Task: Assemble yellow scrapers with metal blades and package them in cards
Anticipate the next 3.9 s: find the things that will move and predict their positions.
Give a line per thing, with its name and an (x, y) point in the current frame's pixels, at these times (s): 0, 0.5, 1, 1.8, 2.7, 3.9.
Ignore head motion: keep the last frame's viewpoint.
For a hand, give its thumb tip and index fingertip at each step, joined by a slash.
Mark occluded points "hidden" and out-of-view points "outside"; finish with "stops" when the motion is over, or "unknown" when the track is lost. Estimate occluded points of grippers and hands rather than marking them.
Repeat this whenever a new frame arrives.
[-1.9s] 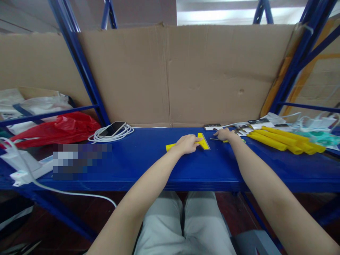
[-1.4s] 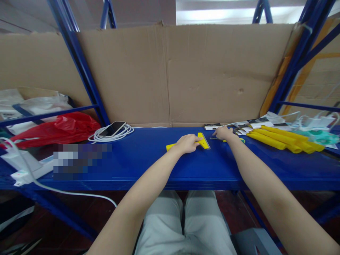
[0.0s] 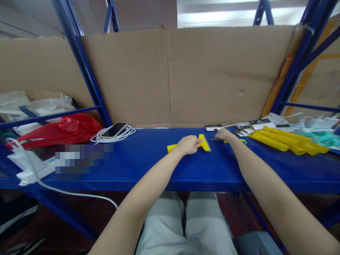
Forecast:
yellow scraper: (191, 145) (192, 144) (191, 145) (190, 145) (189, 143) (185, 139)
left hand: (199, 145)/(203, 141) (200, 145)/(202, 141) (199, 145)/(202, 141) (199, 145)/(203, 142) (198, 142)/(200, 139) (193, 137)/(193, 129)

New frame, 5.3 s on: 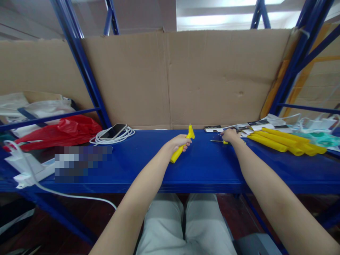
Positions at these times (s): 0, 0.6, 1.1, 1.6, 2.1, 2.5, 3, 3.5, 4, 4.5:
left hand: (191, 143)/(192, 140) (192, 143)/(191, 139) (192, 142)/(190, 138) (190, 141)/(188, 138) (191, 140)/(188, 137) (190, 139)/(188, 136) (191, 138)/(188, 135) (190, 138)/(187, 135) (190, 139)/(188, 134) (189, 136)/(185, 133)
right hand: (221, 136)/(219, 134) (225, 138)/(225, 135) (225, 139)/(224, 137) (221, 133)/(219, 134) (194, 132)/(195, 133) (192, 132)/(194, 132) (193, 130)/(195, 131) (193, 129)/(196, 127) (193, 131)/(196, 129) (195, 127)/(196, 127)

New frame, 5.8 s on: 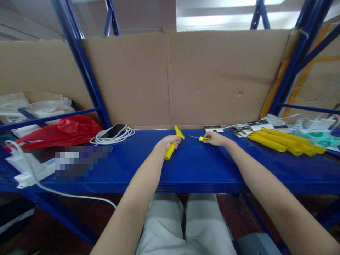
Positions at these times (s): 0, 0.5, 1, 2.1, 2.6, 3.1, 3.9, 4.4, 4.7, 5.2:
green and yellow screwdriver: (205, 140) (203, 140) (203, 140) (202, 138) (199, 135) (200, 137) (199, 138) (198, 135) stops
right hand: (204, 142)/(204, 140) (201, 142)/(201, 140) (201, 142)/(201, 140) (201, 140)/(201, 137) (201, 136)/(198, 135) (198, 138)/(200, 137) (203, 141)/(201, 134) (200, 136)/(202, 133) stops

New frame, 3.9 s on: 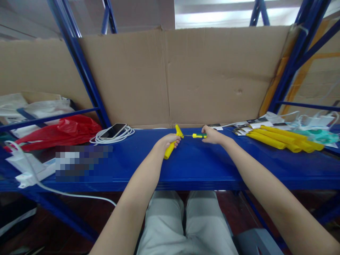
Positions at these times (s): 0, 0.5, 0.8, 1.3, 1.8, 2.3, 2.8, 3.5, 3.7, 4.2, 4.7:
right hand: (202, 139)/(201, 133) (200, 134)/(201, 131) (200, 134)/(202, 132) (198, 135)/(201, 133) (197, 129)/(200, 133) (197, 130)/(200, 133) (195, 132)/(199, 133) (195, 133)/(199, 134) (195, 133)/(199, 133) (194, 137)/(197, 134) (200, 126)/(202, 130)

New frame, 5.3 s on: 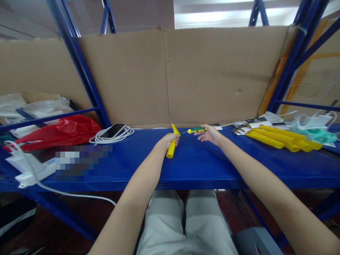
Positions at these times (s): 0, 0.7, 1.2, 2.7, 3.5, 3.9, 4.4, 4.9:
right hand: (201, 126)/(197, 129) (202, 125)/(201, 128) (201, 126)/(199, 127) (202, 123)/(203, 132) (205, 124)/(206, 133) stops

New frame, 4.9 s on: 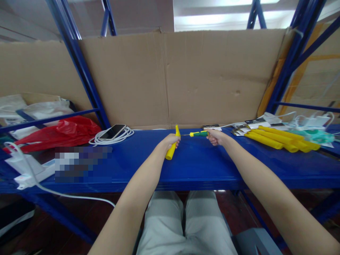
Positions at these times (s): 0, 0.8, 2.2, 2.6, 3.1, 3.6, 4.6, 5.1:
yellow scraper: (174, 143) (175, 143) (177, 142) (177, 141) (178, 141) (182, 142) (183, 142) (185, 142)
green and yellow screwdriver: (196, 134) (198, 133) (195, 140) stops
left hand: (180, 140)/(181, 138) (181, 140)/(182, 138) (180, 140)/(183, 130) (182, 139)/(185, 132) (183, 138)/(187, 132) (187, 139)/(192, 133) (188, 140)/(192, 135) (191, 140)/(195, 134)
right hand: (205, 129)/(206, 136) (205, 128)/(207, 135) (201, 142)/(206, 142) (201, 145)/(207, 144) (212, 135)/(210, 136) (214, 138)/(210, 137) (197, 133)/(198, 134) (197, 134)/(197, 135)

